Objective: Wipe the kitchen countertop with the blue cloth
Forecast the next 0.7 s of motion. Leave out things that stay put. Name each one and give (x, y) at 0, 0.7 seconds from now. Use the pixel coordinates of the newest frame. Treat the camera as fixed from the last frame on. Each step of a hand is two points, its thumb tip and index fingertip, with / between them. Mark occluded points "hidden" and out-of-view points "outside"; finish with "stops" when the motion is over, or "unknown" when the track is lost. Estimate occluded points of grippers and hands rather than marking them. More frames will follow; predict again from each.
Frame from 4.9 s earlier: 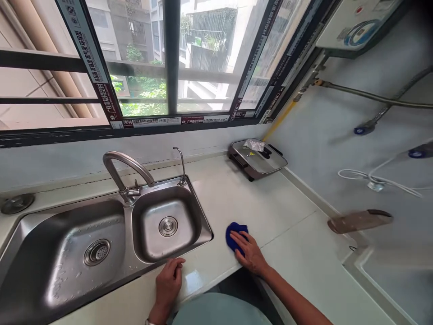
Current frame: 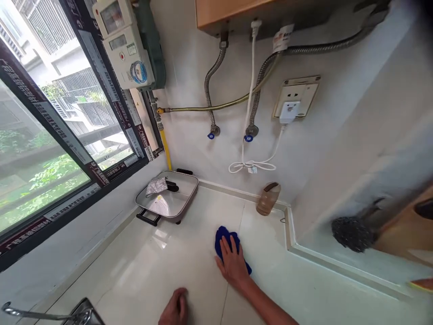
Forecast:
blue cloth: (229, 247) (237, 324)
left hand: (180, 299)/(184, 293) (222, 299)/(219, 286)
right hand: (217, 259)/(220, 242) outside/(247, 320)

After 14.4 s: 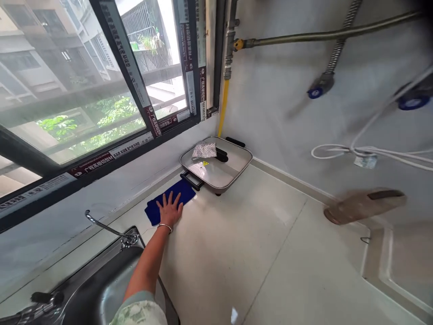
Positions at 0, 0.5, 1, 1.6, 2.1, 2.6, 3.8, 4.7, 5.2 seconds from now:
blue cloth: (170, 202) (197, 238) (243, 299) outside (215, 309) (207, 234) outside outside outside

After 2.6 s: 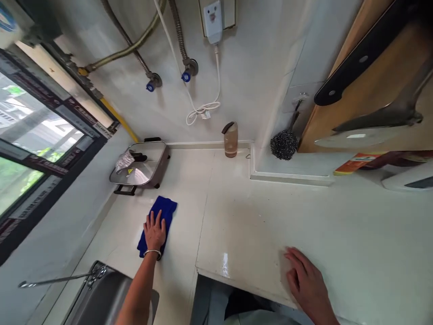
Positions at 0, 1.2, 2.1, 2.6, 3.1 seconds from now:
blue cloth: (157, 226) (278, 211) (270, 258) (245, 257) (251, 256)
left hand: (163, 220)/(160, 211) (291, 218)/(287, 199) (273, 271)/(290, 264) (241, 269)/(257, 266) (236, 263)/(253, 261)
right hand: (291, 272)/(286, 255) (306, 281)/(294, 264) (301, 273)/(302, 253) (274, 275)/(276, 255) (279, 272)/(284, 253)

